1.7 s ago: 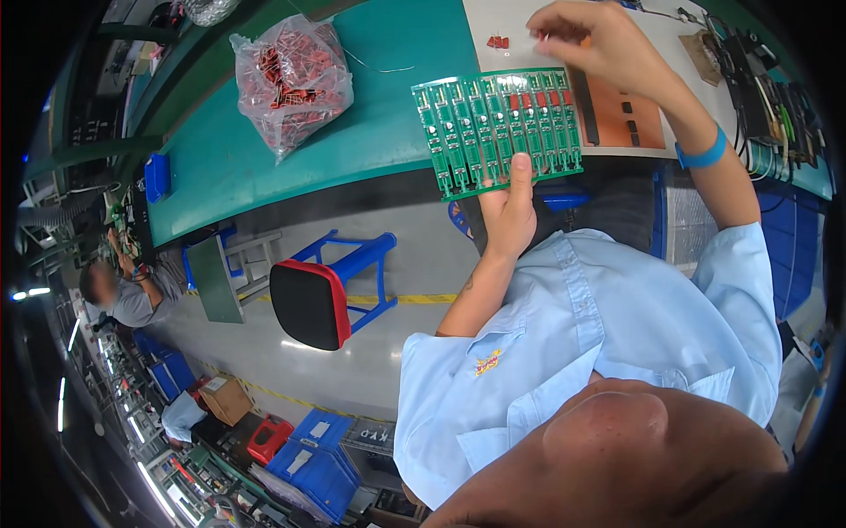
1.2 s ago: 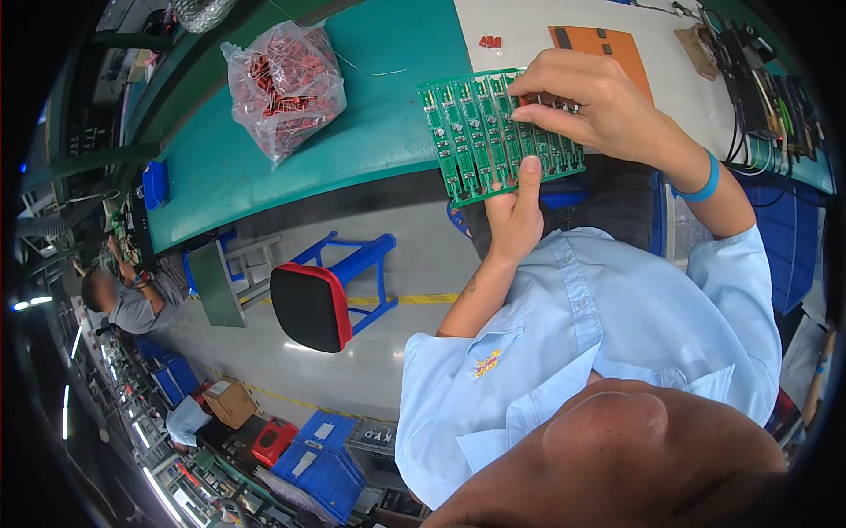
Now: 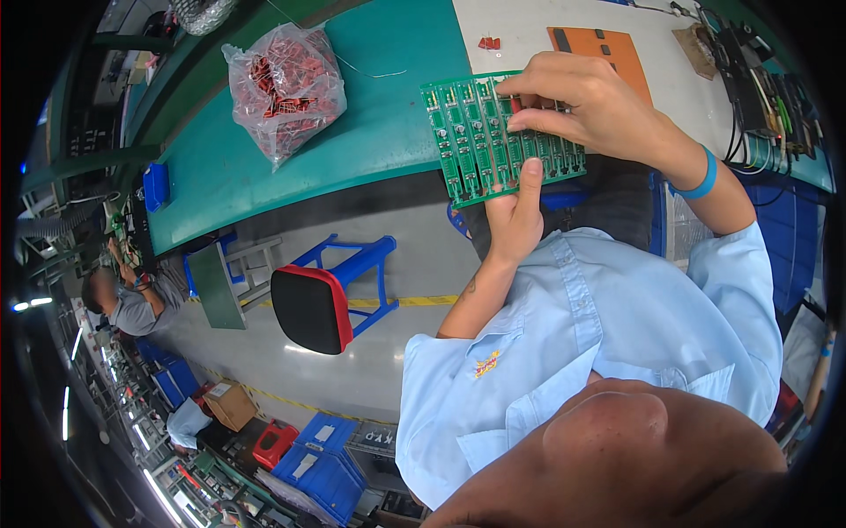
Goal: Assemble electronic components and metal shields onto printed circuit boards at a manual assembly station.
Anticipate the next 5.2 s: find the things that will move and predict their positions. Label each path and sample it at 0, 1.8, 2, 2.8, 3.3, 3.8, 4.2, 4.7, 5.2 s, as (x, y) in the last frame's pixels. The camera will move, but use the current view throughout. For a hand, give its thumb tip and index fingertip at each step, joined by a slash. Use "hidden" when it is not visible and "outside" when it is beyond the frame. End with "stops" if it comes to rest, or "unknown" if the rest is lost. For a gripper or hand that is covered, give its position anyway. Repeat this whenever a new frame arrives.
green circuit board panel: (504, 136) (487, 142) (476, 144) (476, 144) (498, 139) (509, 140) stops
small red capacitor: (516, 103) hidden (467, 118) (466, 118) (496, 108) hidden hidden hidden hidden
small red capacitor: hidden hidden hidden (519, 14) (517, 43) (509, 96) (518, 107) (514, 109) (513, 115)
left hand: (531, 164)/(523, 135) (504, 168)/(480, 130) (495, 168)/(469, 131) (476, 175)/(463, 138) (488, 163)/(489, 126) (513, 171)/(506, 133) (517, 174)/(509, 138) (519, 177)/(514, 145) (522, 175)/(519, 144)
right hand: (525, 118)/(520, 102) (503, 144)/(487, 110) (497, 114)/(478, 85) (524, 27)/(519, 22) (525, 50)/(508, 44) (524, 99)/(504, 84) (530, 120)/(511, 101) (524, 122)/(506, 104) (518, 129)/(507, 111)

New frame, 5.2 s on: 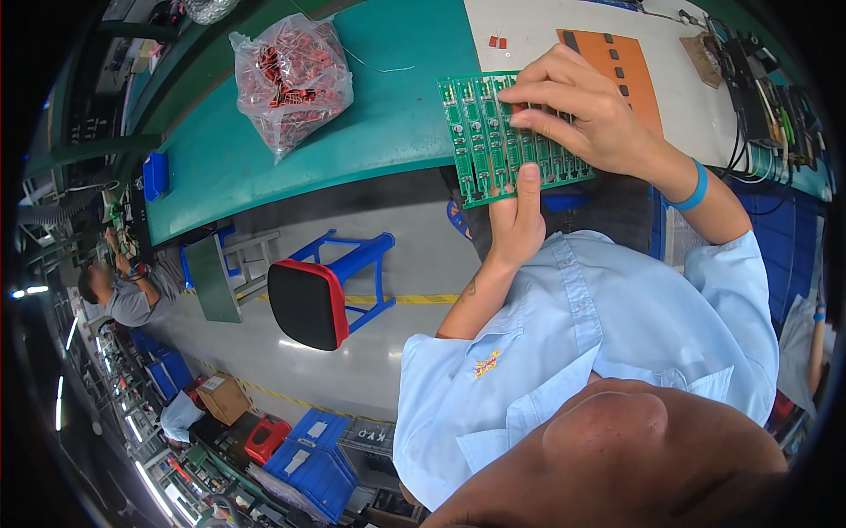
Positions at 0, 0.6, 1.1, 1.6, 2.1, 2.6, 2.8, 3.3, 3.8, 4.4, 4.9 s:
green circuit board panel: (516, 136) (517, 134) (519, 139) (519, 138) (505, 142) (458, 173) (464, 164) (477, 161) (483, 162) (514, 145) (528, 144)
small red capacitor: hidden (522, 105) (522, 107) (522, 109) (504, 113) (446, 150) (452, 141) (460, 136) (472, 134) (516, 115) hidden
small red capacitor: (517, 106) (506, 107) (510, 111) (505, 109) (487, 113) (431, 155) (434, 144) (444, 137) (454, 133) (500, 115) hidden
small red capacitor: (502, 42) (502, 42) (502, 42) (502, 42) (502, 42) (502, 42) (504, 46) (519, 39) (546, 44) (546, 86) (537, 110)
left hand: (524, 167)/(522, 136) (518, 166)/(511, 125) (522, 172)/(514, 134) (517, 168)/(512, 127) (495, 172)/(493, 133) (445, 208)/(438, 167) (444, 198)/(440, 157) (440, 197)/(437, 152) (446, 192)/(444, 146) (508, 179)/(498, 137) (538, 179)/(523, 136)
right hand: (522, 120)/(510, 101) (532, 77)/(522, 52) (529, 95)/(516, 69) (519, 98)/(510, 75) (505, 75)/(497, 59) (513, 44)/(513, 35) (511, 50)/(512, 43) (512, 48)/(515, 43) (544, 50)/(545, 45) (540, 93)/(529, 73) (540, 116)/(537, 105)

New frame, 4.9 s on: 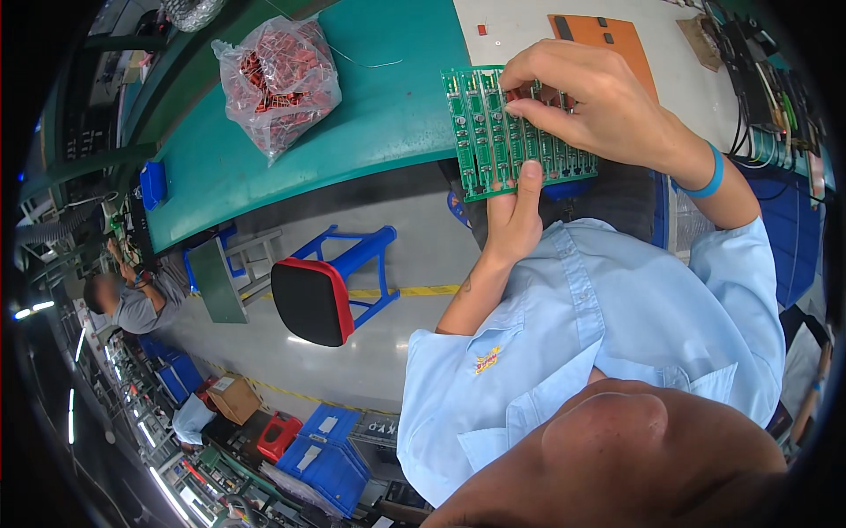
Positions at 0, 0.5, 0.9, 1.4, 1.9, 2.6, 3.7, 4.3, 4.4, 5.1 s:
green circuit board panel: (518, 131) (522, 131) (527, 130) (538, 133) (509, 149) (519, 147) (527, 141) (544, 128) stops
small red capacitor: (512, 96) (511, 102) (507, 108) (510, 109) (471, 125) (485, 120) (526, 112) hidden hidden hidden
small red capacitor: (482, 29) (482, 29) (482, 29) (482, 29) (482, 29) (528, 21) (531, 31) (509, 97) (505, 99) (495, 102)
left hand: (529, 165)/(513, 123) (532, 166)/(522, 126) (536, 169)/(526, 130) (532, 171)/(519, 125) (494, 184)/(488, 139) (495, 183)/(491, 137) (509, 172)/(512, 132) (551, 169)/(540, 128) (553, 171)/(541, 128) (551, 168)/(563, 157)
right hand: (526, 102)/(521, 91) (526, 105)/(521, 93) (528, 111)/(515, 92) (507, 83)/(495, 58) (506, 37)/(505, 28) (509, 34)/(512, 30) (536, 47)/(528, 31) (520, 109)/(507, 91) (516, 112)/(503, 94) (506, 113)/(496, 97)

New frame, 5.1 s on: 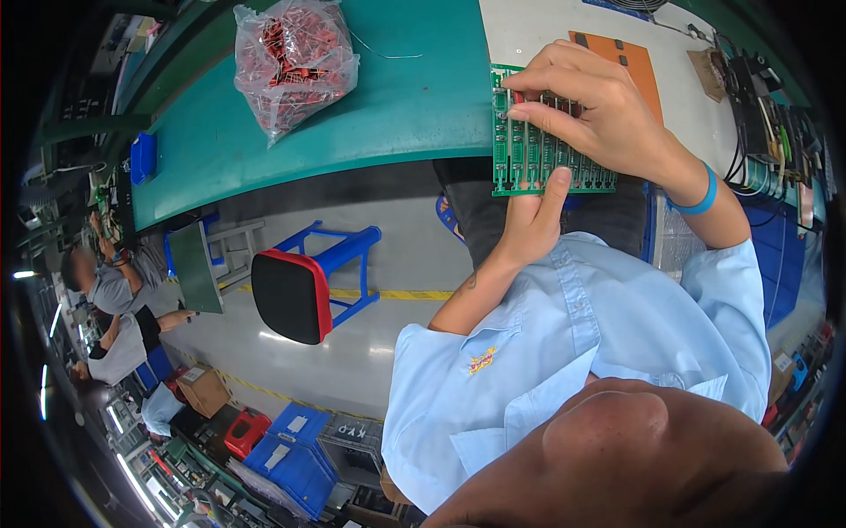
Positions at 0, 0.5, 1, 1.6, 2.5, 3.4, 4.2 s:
green circuit board panel: (553, 132) (557, 133) (564, 140) (556, 145) (479, 184) (438, 193) (455, 178)
small red capacitor: hidden hidden hidden (546, 114) (473, 159) (429, 168) (444, 157)
small red capacitor: hidden hidden hidden (529, 112) (457, 156) (412, 170) (428, 159)
small red capacitor: hidden hidden hidden hidden (440, 156) (397, 174) (411, 163)
small red capacitor: (518, 98) (516, 103) (519, 106) (498, 101) (411, 152) (361, 185) (382, 168)
left hand: (557, 170)/(569, 161) (562, 172)/(570, 152) (565, 179)/(561, 137) (545, 182)/(545, 140) (449, 213)/(442, 170) (426, 231)/(414, 194) (437, 213)/(425, 173)
right hand: (525, 110)/(517, 94) (524, 113)/(513, 92) (522, 91)/(513, 58) (552, 49)/(541, 31) (521, 69)/(510, 49) (300, 60)/(313, 51) outside

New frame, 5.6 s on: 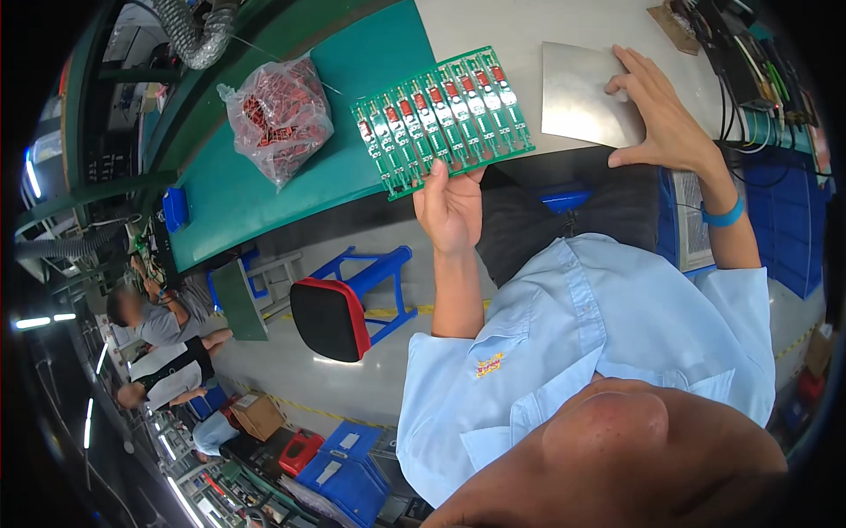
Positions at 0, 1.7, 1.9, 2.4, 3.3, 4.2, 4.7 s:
green circuit board panel: (443, 124) (502, 96) (506, 88) (509, 88) (516, 73) (495, 83) (495, 73)
metal plate with orange padded side: (595, 95) (529, 87) (529, 82) (531, 80) (546, 63) (521, 79) (515, 75)
left hand: (434, 167)/(414, 124) (589, 150)/(566, 87) (555, 133)/(543, 73) (512, 114)/(525, 63) (499, 112)/(509, 60) (521, 127)/(504, 60) (550, 149)/(515, 68)
right hand: (616, 145)/(609, 78) (555, 184)/(517, 67) (565, 195)/(517, 53) (557, 182)/(511, 52) (606, 143)/(585, 55) (541, 159)/(497, 58) (552, 167)/(507, 84)

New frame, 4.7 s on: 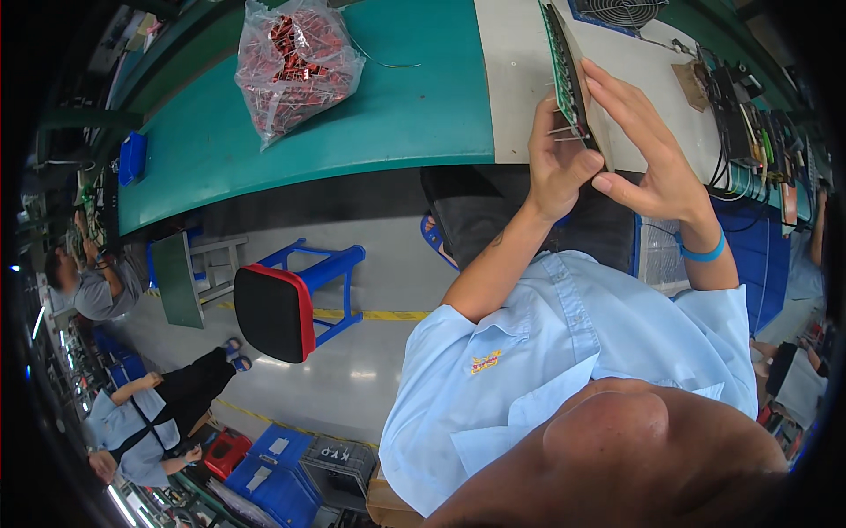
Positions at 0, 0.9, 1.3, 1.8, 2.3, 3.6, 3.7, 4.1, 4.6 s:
green circuit board panel: (564, 79) (530, 76) (535, 130) (562, 132) (609, 84) (613, 257) (610, 270) (623, 291) (677, 381)
metal plate with orange padded side: (582, 87) (553, 105) (570, 130) (600, 133) (642, 95) (653, 262) (653, 275) (673, 300) (708, 383)
left hand: (599, 162)/(571, 82) (495, 130)/(527, 80) (518, 134)/(562, 96) (543, 119)/(592, 87) (559, 81)/(621, 61) (599, 273)/(669, 218) (594, 290)/(677, 225) (582, 335)/(706, 233) (644, 424)/(752, 319)
right hand: (594, 179)/(583, 92) (603, 191)/(593, 66) (607, 209)/(552, 87) (631, 214)/(579, 84) (670, 199)/(606, 43) (639, 353)/(644, 211) (636, 367)/(649, 220) (647, 384)/(677, 235) (678, 425)/(740, 330)

